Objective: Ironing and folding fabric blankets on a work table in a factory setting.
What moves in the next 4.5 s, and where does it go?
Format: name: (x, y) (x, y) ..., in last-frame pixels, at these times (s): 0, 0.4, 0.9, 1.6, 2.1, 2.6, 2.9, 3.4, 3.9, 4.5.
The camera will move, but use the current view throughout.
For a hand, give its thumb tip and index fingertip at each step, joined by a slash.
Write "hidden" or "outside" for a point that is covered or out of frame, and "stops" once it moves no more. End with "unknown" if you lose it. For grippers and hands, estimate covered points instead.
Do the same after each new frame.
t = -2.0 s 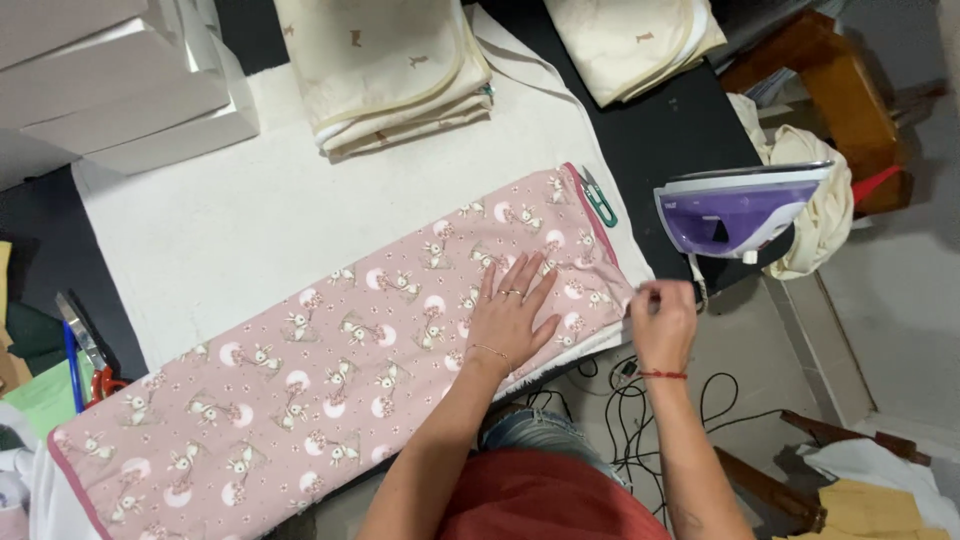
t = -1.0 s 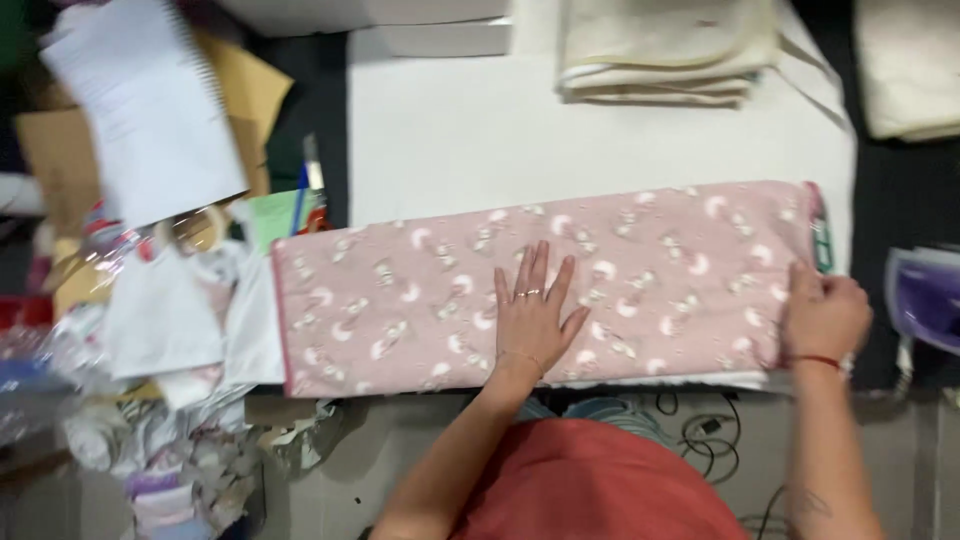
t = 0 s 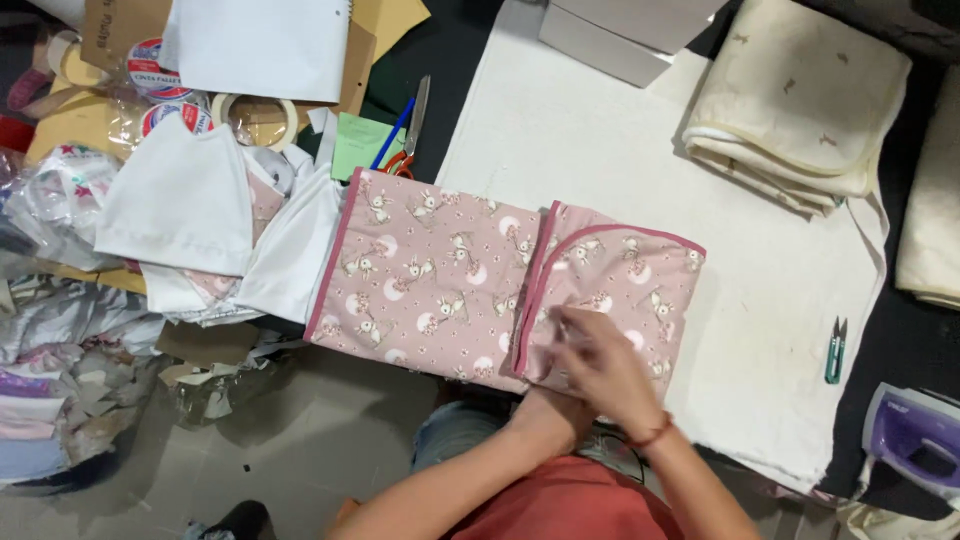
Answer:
pink bunny-print blanket: (510, 288) (506, 287) (504, 286) (578, 301) (597, 317) (587, 318) (594, 314) (594, 298) (570, 322) (818, 67)
left hand: (597, 420)/(614, 390) (558, 356)/(534, 312) (479, 344)/(460, 326) (532, 391)/(531, 370) (652, 406)/(648, 377) (624, 284)/(618, 215) (551, 376)/(546, 312) (571, 395)/(592, 341) (540, 320)/(530, 300) (862, 30)/outside
right hand: (556, 344)/(558, 304) (613, 263)/(608, 242) (537, 313)/(557, 257) (549, 319)/(573, 257) (672, 309)/(686, 293) (649, 299)/(675, 256) (688, 372)/(706, 336) (628, 389)/(623, 378) (654, 366)/(667, 354) (956, 117)/(936, 114)

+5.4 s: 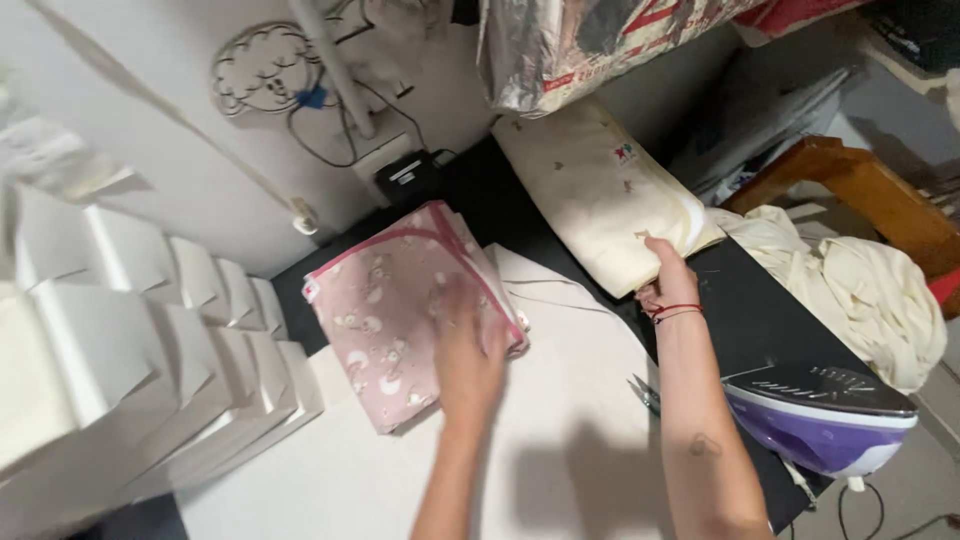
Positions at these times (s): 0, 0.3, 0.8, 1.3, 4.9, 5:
pink bunny-print blanket: (413, 312) (428, 295) stops
cream rabbit-and-tree print blanket: (603, 192) (679, 288) outside outside hidden hidden
left hand: (502, 317)/(478, 297) (579, 490)/(587, 474) outside outside unknown
right hand: (644, 237)/(657, 252) (684, 318)/(682, 309) outside outside unknown

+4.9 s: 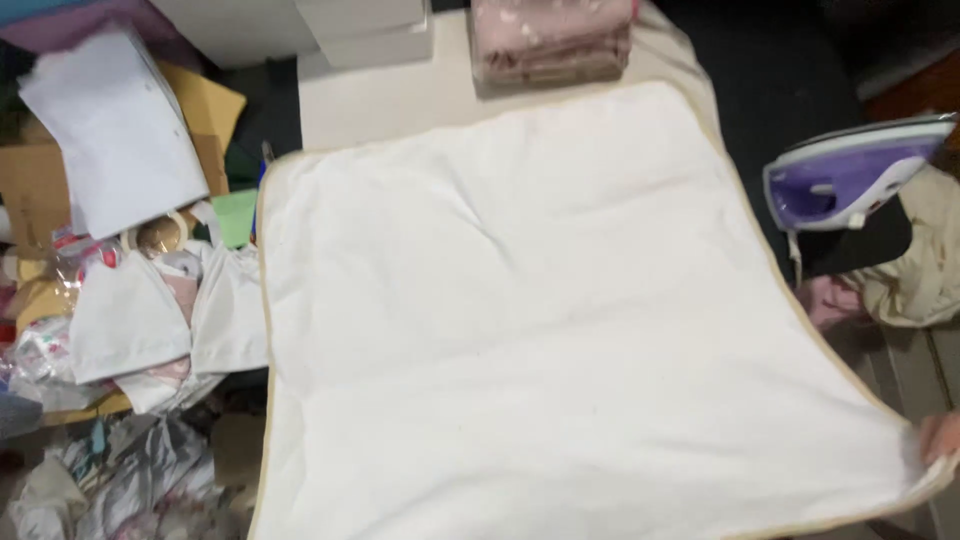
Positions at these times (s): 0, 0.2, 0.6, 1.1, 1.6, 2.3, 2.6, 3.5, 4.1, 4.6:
cream rabbit-and-tree print blanket: hidden hidden (544, 374) (539, 382) (550, 365) (517, 373) (520, 369) (521, 346) (544, 329) (520, 282)

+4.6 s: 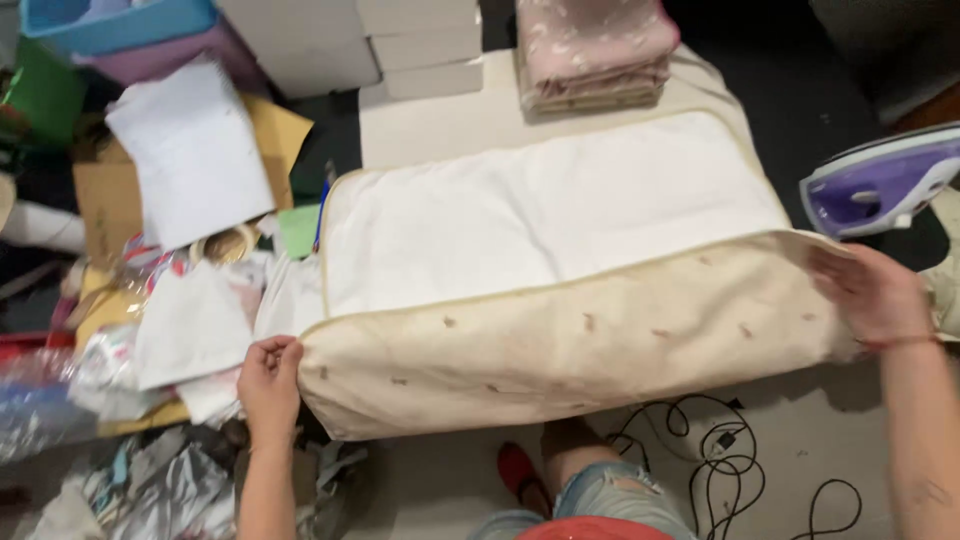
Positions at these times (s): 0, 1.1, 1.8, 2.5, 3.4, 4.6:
cream rabbit-and-tree print blanket: (570, 285) (562, 235) (550, 214) (561, 249) (567, 273) (574, 246)
left hand: (298, 349)/(294, 346) (354, 213)/(334, 206) (273, 181)/(272, 189) (304, 328)/(314, 315) (344, 319)/(326, 313) (348, 267)/(321, 280)
right hand: (852, 253)/(837, 251) (708, 154)/(724, 136) (778, 65)/(781, 75) (825, 238)/(813, 229) (800, 269)/(801, 243) (795, 182)/(802, 185)

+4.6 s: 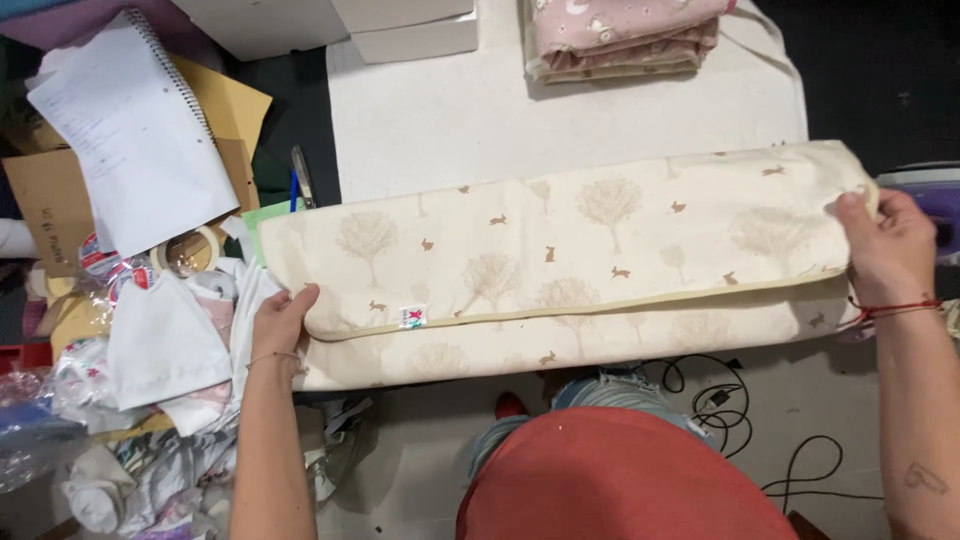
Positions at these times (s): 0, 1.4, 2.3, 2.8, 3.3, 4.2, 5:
cream rabbit-and-tree print blanket: (570, 267) (541, 277) (512, 179) (506, 242) (491, 245) (519, 245) (427, 249)
left hand: (315, 286)/(290, 291) (375, 263)/(326, 234) (73, 278)/(81, 299) (262, 370)/(277, 344) (500, 224)/(488, 179) (582, 251)/(568, 201) (511, 368)/(508, 341)
right hand: (845, 196)/(854, 198) (732, 200)/(766, 159) unknown

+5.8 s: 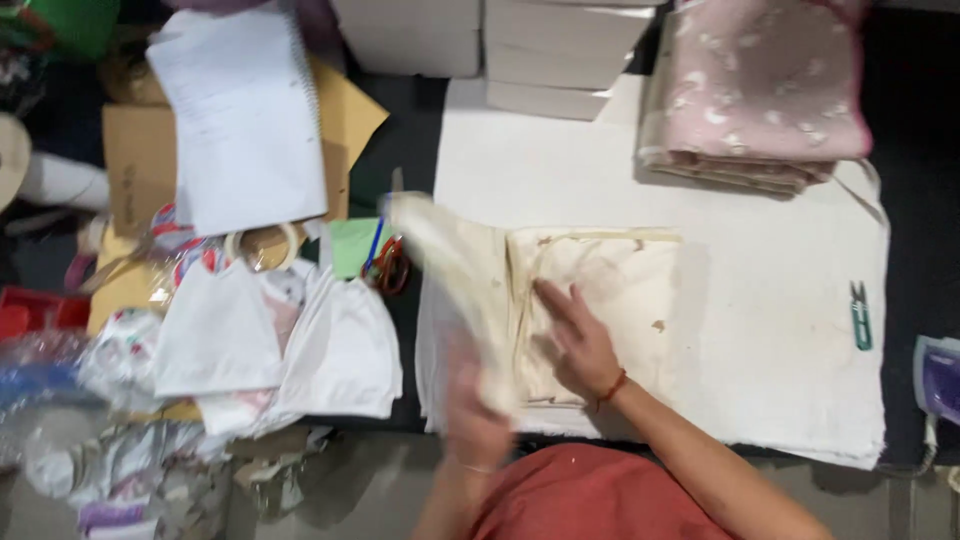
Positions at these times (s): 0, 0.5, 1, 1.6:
cream rabbit-and-tree print blanket: (555, 312) (609, 322) (588, 321) (663, 271)
left hand: (493, 357)/(468, 338) (666, 393)/(658, 361) (559, 282)/(520, 252) (609, 320)/(559, 270)
right hand: (552, 333)/(546, 290) (666, 297)/(677, 280) (633, 266)/(632, 233) (737, 313)/(754, 284)

